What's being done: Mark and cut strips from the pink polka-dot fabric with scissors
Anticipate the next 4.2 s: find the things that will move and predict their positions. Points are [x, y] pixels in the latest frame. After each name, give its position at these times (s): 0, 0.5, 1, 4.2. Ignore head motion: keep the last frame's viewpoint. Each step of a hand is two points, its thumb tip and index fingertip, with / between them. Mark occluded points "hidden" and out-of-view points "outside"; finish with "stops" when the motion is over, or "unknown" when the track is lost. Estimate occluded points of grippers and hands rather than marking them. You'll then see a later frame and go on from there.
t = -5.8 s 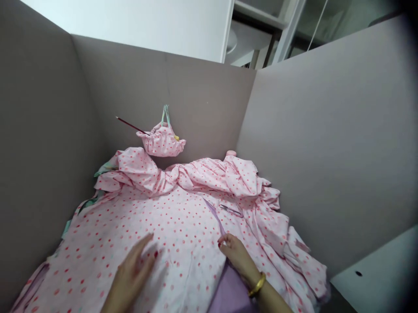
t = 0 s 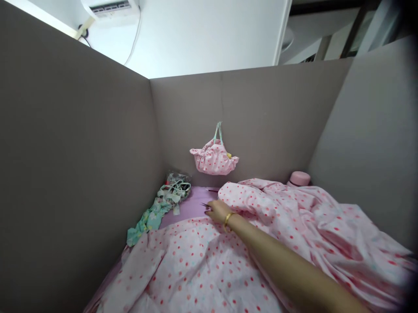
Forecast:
pink polka-dot fabric: [242, 243] [226, 244] [235, 246] [250, 307]
small purple scissors: [206, 206] hidden hidden outside
right hand: [205, 213]/[207, 210] [190, 189]/[192, 186] [225, 258]/[223, 267] outside

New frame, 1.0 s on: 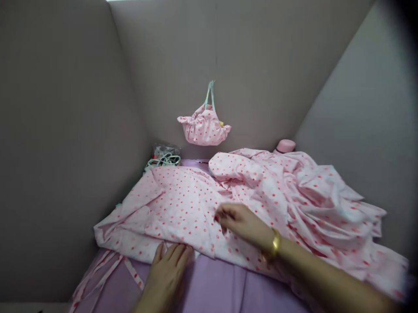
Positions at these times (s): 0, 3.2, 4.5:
pink polka-dot fabric: [225, 209] [238, 252] [228, 203]
small purple scissors: hidden [256, 269] [218, 190]
right hand: [218, 219]/[217, 226] [265, 274]/[251, 264] [223, 190]/[214, 182]

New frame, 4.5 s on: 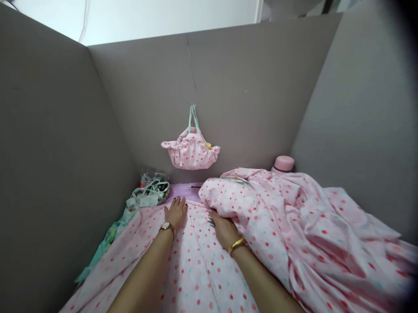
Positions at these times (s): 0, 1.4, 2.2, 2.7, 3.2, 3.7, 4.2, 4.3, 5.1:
pink polka-dot fabric: [225, 239] outside outside outside outside outside outside outside outside
small purple scissors: [212, 223] outside hidden outside outside outside outside outside outside
left hand: [185, 207]/[186, 199] outside outside outside outside outside outside outside outside
right hand: [218, 222]/[207, 212] outside unknown

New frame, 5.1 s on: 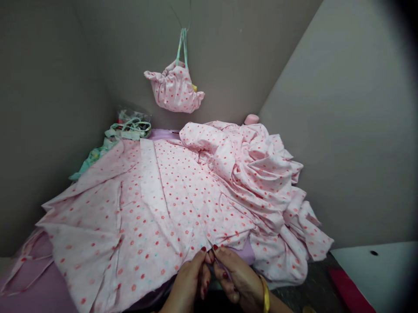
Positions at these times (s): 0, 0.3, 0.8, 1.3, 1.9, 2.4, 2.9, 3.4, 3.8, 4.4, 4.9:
small purple scissors: [219, 259] [220, 259] [221, 261] [221, 262] [221, 264] [221, 265] [226, 264] [225, 265] [224, 264] [222, 261] [220, 258]
right hand: [213, 244]/[211, 260] [214, 244]/[212, 260] [215, 246]/[212, 262] [215, 247]/[213, 262] [215, 250]/[214, 266] [216, 252]/[216, 268] [223, 250]/[217, 264] [221, 252]/[217, 265] [219, 251]/[218, 265] [217, 246]/[215, 262] [214, 244]/[213, 259]

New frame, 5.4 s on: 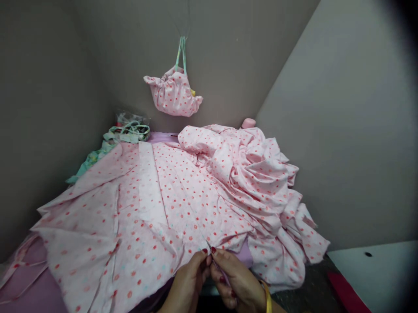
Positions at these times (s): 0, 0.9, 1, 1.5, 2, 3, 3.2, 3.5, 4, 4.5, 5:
small purple scissors: [217, 262] [216, 260] [216, 260] [213, 262] [211, 255] [210, 253] [209, 250] [209, 249] [207, 248] [207, 250] hidden
left hand: [209, 250]/[211, 260] [208, 252]/[213, 260] [208, 251]/[212, 260] [200, 252]/[202, 277] unknown
right hand: [211, 247]/[210, 262] [210, 244]/[210, 262] [210, 244]/[210, 262] [208, 247]/[207, 265] [202, 241]/[207, 259] [201, 238]/[207, 256] [200, 238]/[207, 254] [200, 236]/[206, 252] [200, 236]/[205, 250] [200, 237]/[205, 254] unknown

